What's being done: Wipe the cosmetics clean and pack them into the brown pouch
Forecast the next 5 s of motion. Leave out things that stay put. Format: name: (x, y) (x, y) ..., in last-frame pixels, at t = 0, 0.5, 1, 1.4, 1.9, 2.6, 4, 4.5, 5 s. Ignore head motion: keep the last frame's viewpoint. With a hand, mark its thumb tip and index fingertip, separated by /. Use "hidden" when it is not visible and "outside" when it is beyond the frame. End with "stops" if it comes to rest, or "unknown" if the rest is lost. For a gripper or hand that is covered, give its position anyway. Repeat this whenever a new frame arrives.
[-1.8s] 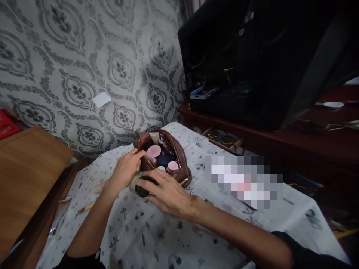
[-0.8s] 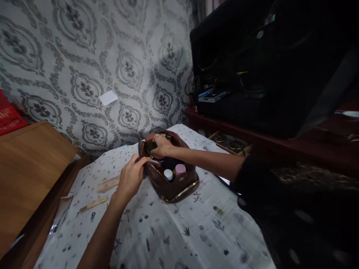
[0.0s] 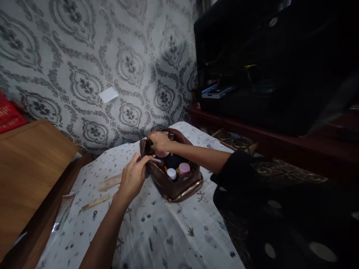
blue cloth: (148, 174) (148, 174) (148, 199) (151, 205) (150, 206) (150, 205) (150, 205) (150, 205) (144, 206)
left hand: (143, 163)/(151, 157) (144, 163)/(148, 149) (146, 190)/(148, 179) (148, 197)/(153, 193) (148, 197)/(153, 196) (148, 197)/(153, 196) (149, 196)/(153, 197) (148, 197)/(152, 197) (140, 202)/(145, 196)
right hand: (153, 149)/(150, 144) (155, 136)/(161, 145) unknown

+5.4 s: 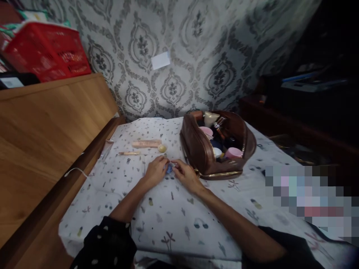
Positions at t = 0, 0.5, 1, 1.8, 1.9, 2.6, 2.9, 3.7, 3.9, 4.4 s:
blue cloth: (169, 169) (148, 162) (132, 157) (138, 169) (144, 173) (155, 167) (166, 163) (156, 161) (158, 160) (165, 165)
slim beige concealer tube: (130, 153) (131, 153) (136, 155) (143, 155) (151, 155) (170, 164) (172, 170) (165, 166) (166, 167) (175, 166)
left hand: (167, 164)/(169, 164) (128, 158)/(133, 150) (130, 157)/(131, 155) (141, 158)/(140, 159) (149, 160)/(148, 161) (155, 155)/(155, 153) (163, 161)/(167, 159) (154, 160)/(157, 157) (155, 158)/(159, 154) (169, 167)/(171, 161)
right hand: (173, 168)/(169, 163) (173, 172)/(168, 170) (173, 171)/(168, 172) (171, 174)/(167, 172) (168, 175)/(166, 170) (170, 178)/(173, 168) (172, 178)/(174, 175) (174, 173)/(173, 173) (174, 172)/(172, 171) (169, 169)/(174, 156)

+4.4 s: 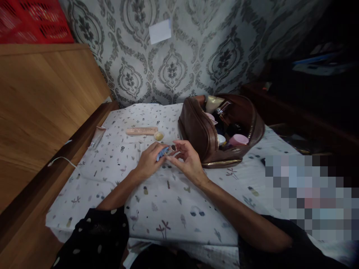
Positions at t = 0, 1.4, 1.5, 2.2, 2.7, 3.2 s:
blue cloth: (163, 153) (152, 162) (151, 162) (151, 162) (151, 161) (157, 162)
slim beige concealer tube: (173, 153) (166, 154) stops
left hand: (166, 155)/(169, 149) (158, 143)/(157, 148) (157, 142)/(156, 147) (157, 142)/(157, 146) (155, 142)/(156, 146) (161, 147)/(160, 144)
right hand: (167, 157)/(173, 143) (165, 160)/(164, 150) (167, 158)/(165, 150) (168, 155)/(168, 148) (167, 156)/(167, 156) (166, 156)/(167, 158)

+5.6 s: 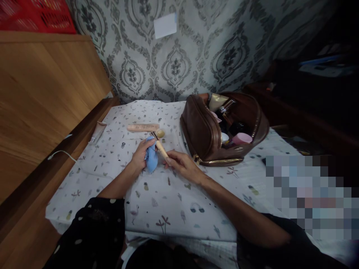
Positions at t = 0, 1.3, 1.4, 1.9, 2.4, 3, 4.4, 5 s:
blue cloth: (151, 157) (179, 172) (191, 170) (244, 135) (220, 116) (216, 109) (212, 108) (212, 110)
slim beige concealer tube: (161, 148) (196, 168) (216, 161) outside (282, 101) (303, 103) (283, 114) (243, 95)
left hand: (157, 139)/(157, 140) (199, 170)/(191, 172) (213, 172)/(201, 172) (249, 134)/(267, 128) (220, 115)/(221, 120) (222, 109)/(220, 115) (217, 107)/(219, 110) (215, 107)/(216, 113)
right hand: (164, 160)/(162, 162) (213, 156)/(204, 157) (230, 161)/(222, 160) outside (290, 106)/(285, 105) (312, 109)/(313, 105) (304, 120)/(289, 124) (251, 104)/(243, 104)

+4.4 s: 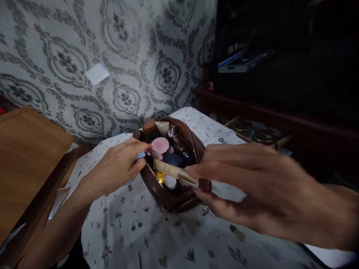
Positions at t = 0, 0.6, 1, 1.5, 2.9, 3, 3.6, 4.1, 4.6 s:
slim beige concealer tube: (178, 173) (158, 137) (171, 137) (175, 142) (145, 145) (147, 146) (147, 143) (150, 125) (149, 131)
left hand: (141, 156)/(152, 151) (140, 157)/(149, 157) (139, 158)/(148, 157) (139, 159)/(147, 157) (140, 158)/(144, 161) (140, 158)/(145, 161) (139, 159)/(150, 161) (140, 159)/(153, 153) (142, 157)/(156, 147)
right hand: (196, 183)/(190, 186) (168, 145)/(164, 144) (187, 148)/(181, 144) (190, 150)/(191, 153) (155, 150)/(151, 149) (157, 152)/(153, 150) (149, 148)/(149, 145) (156, 106)/(152, 107) (150, 115)/(147, 121)

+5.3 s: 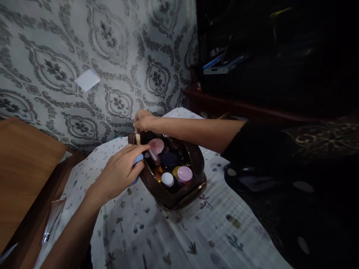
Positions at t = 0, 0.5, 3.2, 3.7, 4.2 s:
blue cloth: (139, 160) (138, 159) (137, 190) (138, 188) (139, 188)
left hand: (140, 158)/(151, 147) (140, 158)/(151, 147) (139, 164)/(136, 149) (138, 162)/(135, 147) (141, 164)/(138, 147)
right hand: (137, 127)/(136, 128) (143, 139)/(139, 138) unknown

